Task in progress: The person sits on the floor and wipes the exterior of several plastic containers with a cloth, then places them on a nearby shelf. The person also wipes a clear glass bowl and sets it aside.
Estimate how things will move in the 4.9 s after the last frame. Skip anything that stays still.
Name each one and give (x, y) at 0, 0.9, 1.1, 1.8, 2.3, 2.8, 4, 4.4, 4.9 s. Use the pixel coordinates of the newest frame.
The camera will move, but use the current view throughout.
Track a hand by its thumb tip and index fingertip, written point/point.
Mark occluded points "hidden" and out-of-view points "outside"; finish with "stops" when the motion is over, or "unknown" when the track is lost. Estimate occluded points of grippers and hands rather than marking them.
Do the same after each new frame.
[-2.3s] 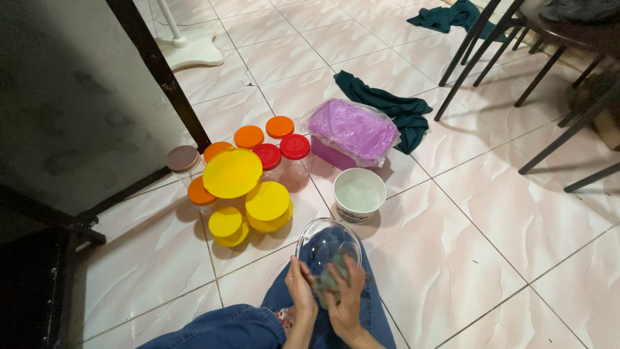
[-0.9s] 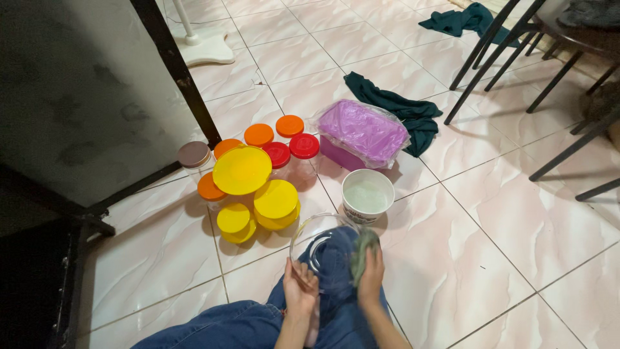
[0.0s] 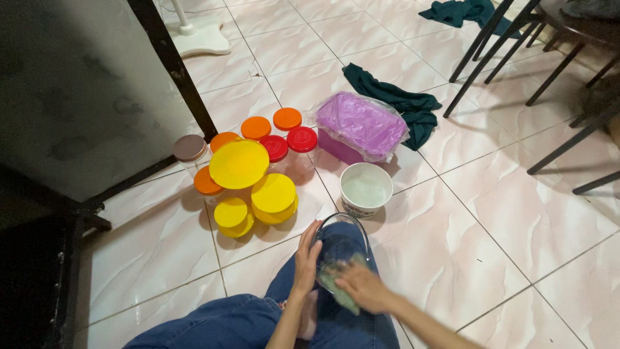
small grey-green wiping cloth: (343, 279) (333, 261) (342, 257) (321, 216) (359, 241) (343, 249) (328, 236) (323, 275) (334, 219)
left hand: (321, 242)/(319, 222) (321, 242)/(320, 223) (311, 242)/(319, 223) (306, 241)/(311, 226) (325, 241)/(328, 224) (324, 243)/(329, 225) (307, 239)/(317, 223) (313, 240)/(324, 225) (312, 241)/(320, 226)
right hand: (340, 283)/(332, 269) (325, 276)/(318, 251) (339, 269)/(332, 243) (320, 226)/(319, 206) (359, 243)/(366, 226) (352, 261)/(346, 248) (332, 245)/(329, 233) (320, 281)/(324, 266) (336, 227)/(336, 213)

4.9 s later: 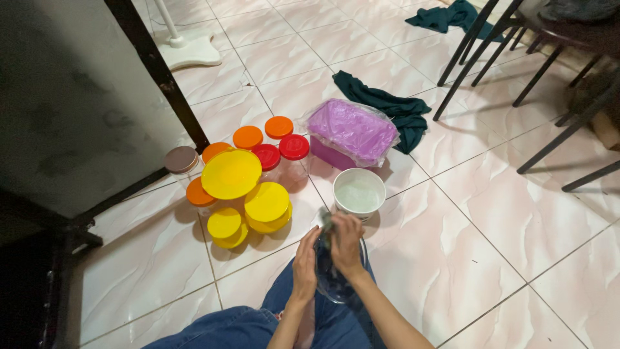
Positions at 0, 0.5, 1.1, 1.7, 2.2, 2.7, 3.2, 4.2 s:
clear glass bowl: (339, 264) (340, 260) (344, 268) (329, 260) (336, 272) (327, 268) (314, 245) (324, 257)
small grey-green wiping cloth: (330, 225) (357, 252) (326, 281) (343, 283) (341, 253) (320, 243) (348, 259) (341, 224)
left hand: (309, 247)/(317, 232) (320, 247)/(322, 229) (316, 258)/(321, 237) (325, 276)/(321, 275) (326, 259)/(336, 268) (304, 256)/(319, 261) (272, 255)/(283, 263) (286, 259)/(301, 276)
right hand: (333, 233)/(333, 218) (357, 252)/(364, 241) (321, 287)/(318, 271) (350, 301)/(347, 285) (344, 285)/(339, 260) (317, 266)/(316, 249) (356, 261)/(359, 245) (337, 221)/(337, 218)

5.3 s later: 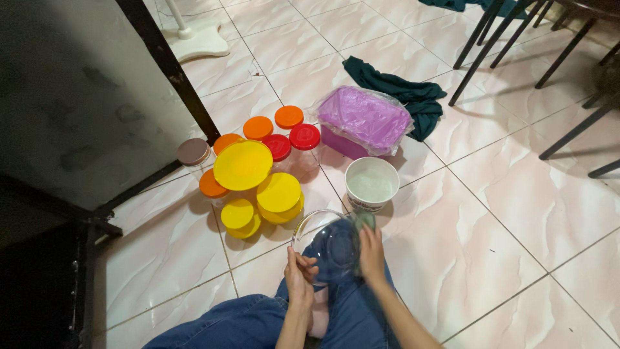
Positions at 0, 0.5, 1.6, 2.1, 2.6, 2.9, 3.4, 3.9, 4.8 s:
clear glass bowl: (328, 247) (342, 252) (334, 244) (335, 245) (340, 243) (341, 246) (340, 240) (325, 235) (351, 254)
small grey-green wiping cloth: (364, 227) (338, 228) (355, 256) (368, 250) (343, 207) (332, 222) (329, 229) (355, 245) (339, 265)
left hand: (288, 249)/(301, 265) (310, 255)/(326, 273) (295, 244)/(312, 258) (297, 246)/(316, 259) (303, 245)/(322, 260) (305, 246)/(324, 261) (305, 244)/(321, 240) (286, 250)/(294, 259) (333, 248)/(327, 225)
right hand: (362, 229)/(363, 219) (337, 235)/(335, 230) (359, 268)/(360, 248) (370, 260)/(372, 244) (350, 199)/(338, 201) (337, 232)/(332, 229) (317, 249)/(314, 243) (347, 264)/(349, 243) (337, 272)/(334, 260)

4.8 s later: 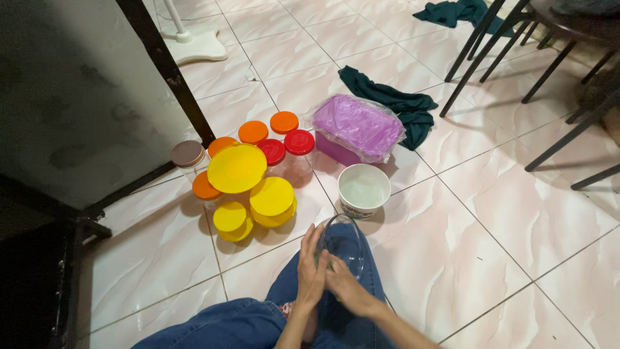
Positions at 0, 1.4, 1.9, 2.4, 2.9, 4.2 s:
clear glass bowl: (340, 254) (326, 239) (332, 241) (335, 243) stops
small grey-green wiping cloth: (328, 266) (321, 228) (312, 229) (337, 229) (326, 240) (351, 208)
left hand: (322, 247)/(317, 225) (292, 216)/(305, 207) (296, 219)/(308, 208) (308, 221)/(318, 209) (316, 224)/(325, 211) (314, 216)/(324, 205)
right hand: (326, 272)/(323, 260) (328, 230)/(322, 221) (309, 249)/(310, 232) (348, 235)/(339, 223) (333, 248)/(314, 241) (350, 226)/(343, 222)

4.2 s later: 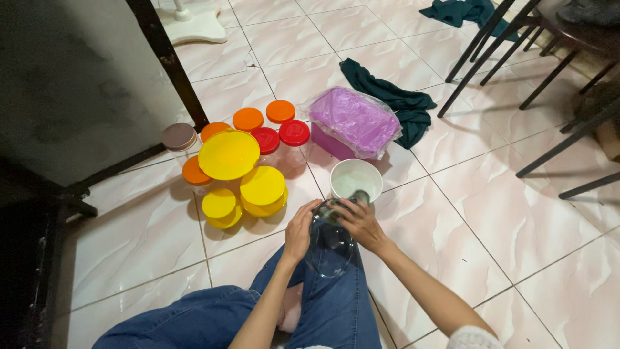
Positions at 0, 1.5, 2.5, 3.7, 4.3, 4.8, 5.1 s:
small grey-green wiping cloth: (347, 206) (324, 217) (359, 239) (337, 237) (342, 255) (325, 240) (342, 204)
left hand: (308, 212)/(319, 201) (302, 245)/(300, 214) (302, 236)/(300, 222) (303, 232)/(301, 225) (327, 273)/(322, 259) (307, 237)/(322, 241) (304, 235)/(319, 245)
right hand: (344, 224)/(337, 219) (330, 218)/(326, 203) (353, 237)/(365, 230) (342, 263)/(337, 235) (340, 269)/(339, 252) (316, 262)/(320, 244) (330, 211)/(339, 196)

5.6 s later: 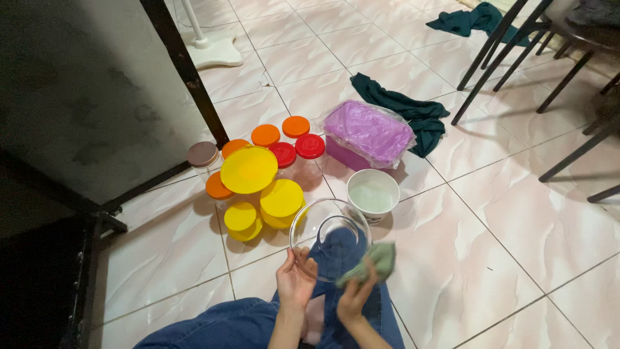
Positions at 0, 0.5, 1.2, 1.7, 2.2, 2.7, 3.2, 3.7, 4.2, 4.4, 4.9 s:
clear glass bowl: (330, 239) (317, 245) (236, 258) (186, 279) (162, 274) (147, 272) (149, 271) (165, 268) (174, 264) stops
small grey-green wiping cloth: (372, 264) (331, 259) (258, 284) (241, 247) (234, 258) (220, 250) (223, 250) (253, 253) (277, 245) (272, 247) (272, 250)
large round yellow lid: (249, 171) (249, 171) (249, 171) (249, 171) (249, 171) (249, 171) (249, 171) (249, 171) (249, 171) (246, 172) (218, 225)
left hand: (287, 251)/(294, 251) (276, 257)/(286, 259) (222, 282)/(235, 274) (223, 313)/(232, 314) (172, 281)/(161, 257) (169, 270)/(164, 254) (173, 264)/(168, 251) (175, 268)/(169, 253) (243, 204)/(241, 183) (249, 192)/(252, 174) (177, 235)/(178, 225)
right hand: (355, 276)/(368, 261) (318, 279)/(324, 257) (253, 304)/(257, 286) (252, 223)/(238, 236) (238, 263)/(235, 248) (217, 258)/(222, 239) (219, 261)/(225, 245) (240, 259)/(249, 245) (261, 250)/(284, 223) (265, 249)/(277, 227) (265, 224)/(254, 219)

